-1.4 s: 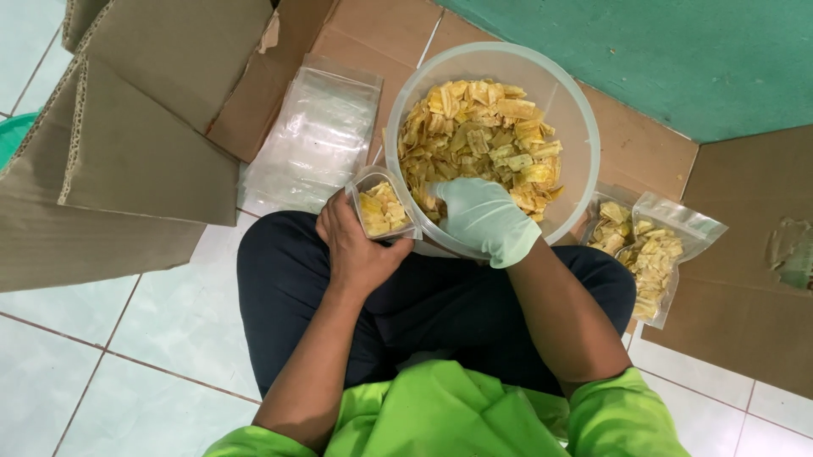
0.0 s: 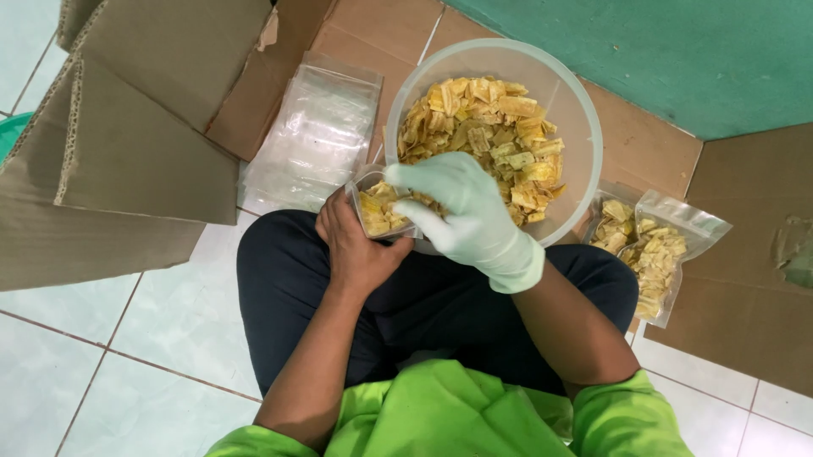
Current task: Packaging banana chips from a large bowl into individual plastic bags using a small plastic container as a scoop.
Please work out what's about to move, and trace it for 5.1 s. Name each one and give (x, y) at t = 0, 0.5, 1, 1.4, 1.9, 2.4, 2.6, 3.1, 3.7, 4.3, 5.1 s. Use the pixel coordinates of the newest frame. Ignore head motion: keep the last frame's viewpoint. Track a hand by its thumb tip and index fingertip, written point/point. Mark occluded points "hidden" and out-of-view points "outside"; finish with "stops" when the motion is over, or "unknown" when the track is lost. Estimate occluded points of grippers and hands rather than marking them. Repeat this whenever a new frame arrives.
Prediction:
clear zip bag of banana chips: (381, 208) (381, 206) (381, 207) (381, 206) (382, 208) (382, 207) (381, 207) (383, 208) (383, 209) (382, 210) (424, 176)
yellow banana chip: hidden hidden hidden hidden hidden hidden hidden hidden (411, 164) (375, 196) hidden
left hand: (409, 233)/(355, 183) (407, 235)/(354, 182) (408, 234)/(354, 185) (409, 233)/(354, 185) (409, 235)/(356, 184) (407, 235)/(356, 185) (408, 234)/(355, 183) (409, 236)/(353, 186) (408, 237)/(355, 186) (409, 236)/(354, 188) (473, 225)/(391, 149)
right hand: (402, 196)/(390, 172) (442, 222)/(429, 213) (429, 185)/(427, 185) (427, 166)/(421, 152) (407, 186)/(409, 168) (422, 174)/(411, 143) (440, 220)/(424, 199) (433, 204)/(429, 200) (432, 165)/(420, 158) (394, 198)/(390, 184) (453, 207)/(454, 176)

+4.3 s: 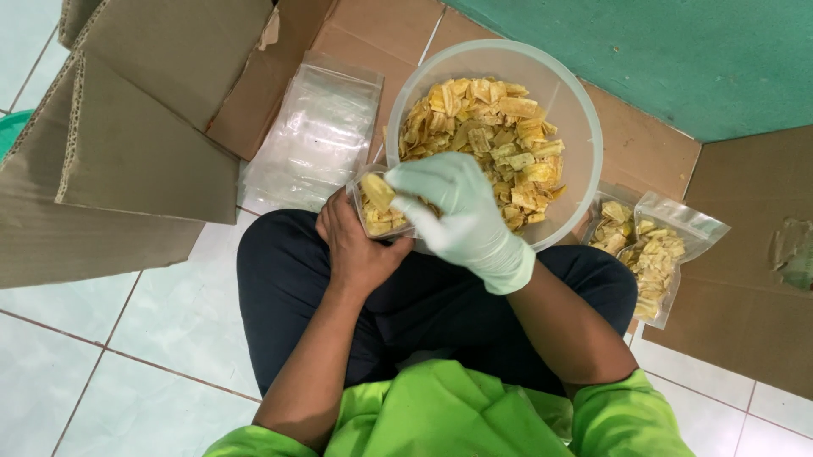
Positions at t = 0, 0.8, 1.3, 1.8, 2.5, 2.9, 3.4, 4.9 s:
clear zip bag of banana chips: (382, 207) (426, 172) (525, 123) (541, 100) (527, 107) (548, 103) (542, 119) (530, 101)
left hand: (409, 233)/(355, 185) (474, 221)/(394, 145) (549, 181)/(523, 77) (562, 172)/(507, 51) (538, 186)/(525, 55) (567, 185)/(546, 28) (559, 193)/(544, 64) (533, 166)/(498, 55)
right hand: (395, 194)/(392, 180) (455, 203)/(457, 172) (591, 116)/(600, 99) (534, 177)/(550, 88) (576, 121)/(579, 70) (605, 107)/(588, 65) (582, 107)/(575, 56) (602, 103)/(581, 68)

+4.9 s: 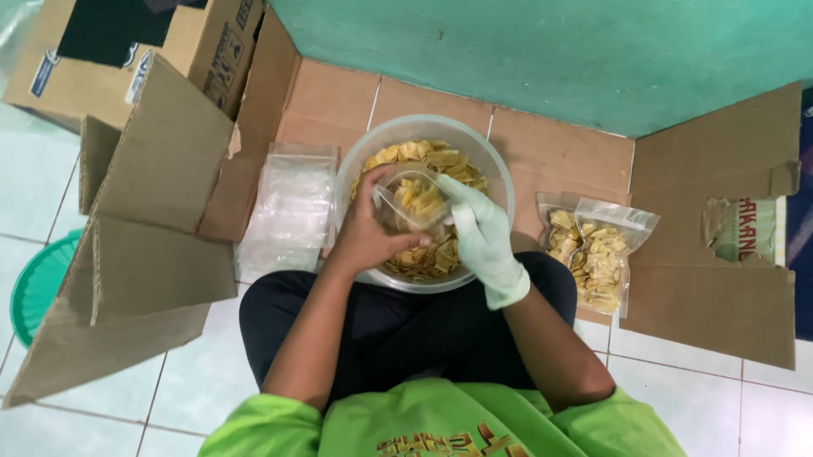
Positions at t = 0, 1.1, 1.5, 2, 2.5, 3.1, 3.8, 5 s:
clear zip bag of banana chips: (415, 202) (407, 227) stops
left hand: (433, 243)/(392, 167) (418, 228)/(410, 210) (415, 229)/(408, 205) (413, 231)/(405, 206) (408, 218)/(403, 212) (407, 218)/(400, 207) (395, 216)/(397, 208) (389, 218)/(391, 207)
right hand: (457, 202)/(440, 178) (428, 219)/(422, 200) (427, 217)/(422, 196) (430, 221)/(428, 199) (427, 214)/(423, 205) (430, 203)/(425, 201) (429, 208)/(426, 200) (423, 202)/(419, 201)

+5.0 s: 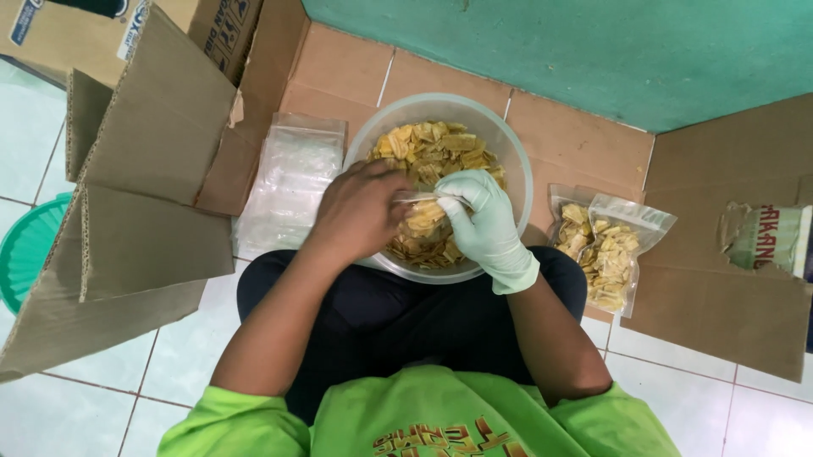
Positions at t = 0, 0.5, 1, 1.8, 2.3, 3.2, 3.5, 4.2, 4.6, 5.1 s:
clear zip bag of banana chips: (422, 216) (422, 221) (422, 221) (430, 214) (425, 198) (436, 188) (429, 194) (435, 187) (432, 182) (418, 186)
left hand: (403, 209)/(406, 196) (392, 213)/(398, 203) (404, 204)/(408, 202) (395, 201)/(386, 195) (465, 233)/(401, 162) (425, 214)/(414, 176) (434, 215)/(420, 187) (446, 270)/(426, 177) (455, 276)/(420, 176) (446, 274)/(405, 176)
right hand: (442, 194)/(438, 193) (431, 201)/(430, 195) (428, 202)/(433, 194) (461, 194)/(468, 192) (459, 178)/(476, 136) (457, 192)/(461, 179) (440, 204)/(458, 190) (434, 202)/(449, 157) (432, 209)/(448, 155) (420, 213)/(433, 153)

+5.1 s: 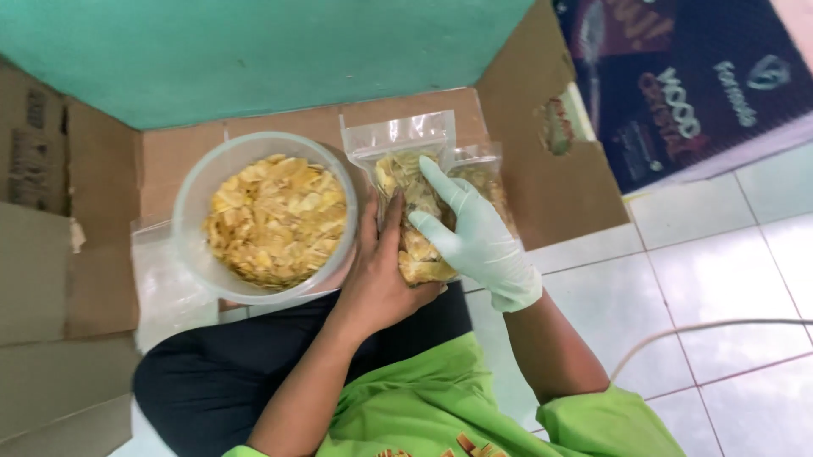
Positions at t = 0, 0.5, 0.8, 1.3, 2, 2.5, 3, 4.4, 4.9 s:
clear zip bag of banana chips: (409, 197) (382, 201) (380, 201) (397, 209) (396, 197) (402, 197) (566, 315) stops
left hand: (442, 282)/(396, 187) (431, 274)/(391, 198) (429, 267)/(393, 206) (427, 270)/(396, 216) (399, 268)/(389, 220) (406, 272)/(385, 215) (413, 268)/(391, 206) (345, 243)/(315, 210) (332, 230)/(306, 208)
right hand: (414, 223)/(422, 164) (409, 220)/(405, 176) (409, 226)/(402, 187) (408, 229)/(395, 192) (395, 206)/(387, 178) (402, 222)/(394, 197) (404, 227)/(397, 198) (363, 229)/(384, 199) (362, 230)/(360, 222)

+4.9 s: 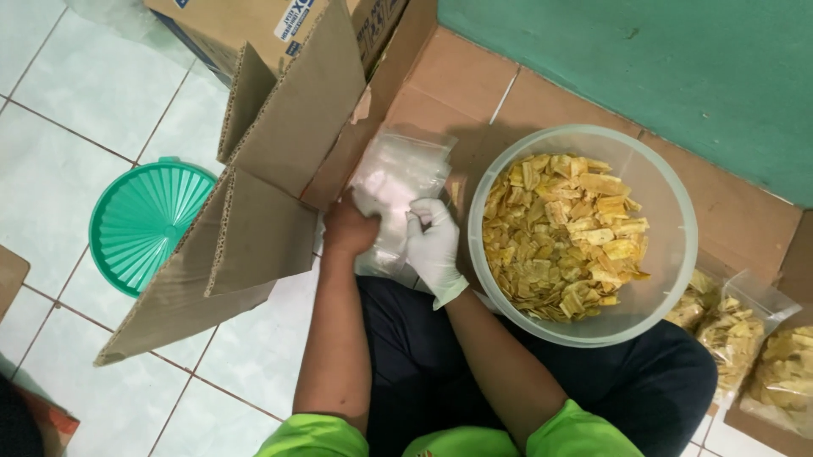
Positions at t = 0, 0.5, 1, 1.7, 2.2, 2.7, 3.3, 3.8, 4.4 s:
empty clear zip bag: (399, 197) (360, 149) (358, 220) (394, 259) (391, 258) (378, 250) (388, 249) (388, 250) (399, 249)
left hand: (377, 215)/(352, 191) (399, 224)/(292, 138) (414, 259)/(284, 171) (441, 301)/(349, 208) (444, 288)/(344, 220) (433, 268)/(336, 240) (426, 269)/(365, 210) (425, 273)/(370, 211) (434, 282)/(378, 209)
right hand: (409, 216)/(409, 207) (388, 237)/(394, 197) (386, 260)/(396, 274) (388, 257)/(381, 228) (392, 255)/(380, 232) (393, 244)/(371, 235) (417, 228)/(386, 227) (434, 191)/(425, 170) (415, 240)/(403, 201)

